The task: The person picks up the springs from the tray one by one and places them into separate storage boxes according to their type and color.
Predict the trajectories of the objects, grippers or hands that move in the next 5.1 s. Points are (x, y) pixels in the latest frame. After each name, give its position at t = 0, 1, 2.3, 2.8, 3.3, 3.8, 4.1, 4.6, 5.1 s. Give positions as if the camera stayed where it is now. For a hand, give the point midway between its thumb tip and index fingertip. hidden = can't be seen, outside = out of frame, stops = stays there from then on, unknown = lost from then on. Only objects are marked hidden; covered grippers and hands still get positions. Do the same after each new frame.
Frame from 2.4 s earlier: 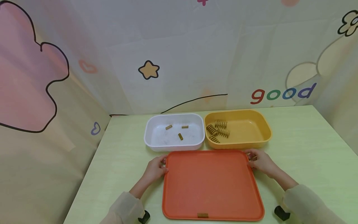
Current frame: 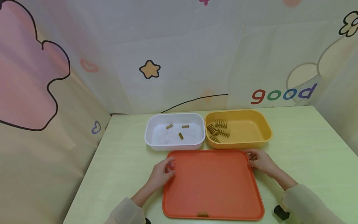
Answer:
left hand: (177, 162) (186, 172) (196, 186) (199, 190) (202, 195) (203, 199) (204, 201) (203, 204) (203, 205)

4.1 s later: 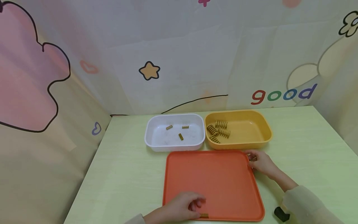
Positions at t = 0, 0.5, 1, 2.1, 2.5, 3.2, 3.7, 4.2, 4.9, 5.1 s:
small gold spring: (204, 216) (203, 213) (203, 213) (201, 197) (198, 187) (195, 179) (191, 172) (187, 166) (182, 158) (179, 154)
left hand: (204, 202) (202, 205) (203, 206) (200, 192) (197, 184) (194, 175) (191, 168) (188, 163) (183, 156) (181, 152)

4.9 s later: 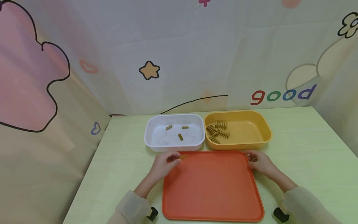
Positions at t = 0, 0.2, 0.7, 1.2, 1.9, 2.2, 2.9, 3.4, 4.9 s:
small gold spring: (182, 158) (179, 154) (177, 148) (177, 143) (176, 137) (177, 136) (176, 131) (174, 130) (173, 127)
left hand: (183, 156) (181, 152) (178, 147) (178, 142) (177, 137) (178, 136) (177, 131) (175, 129) (174, 127)

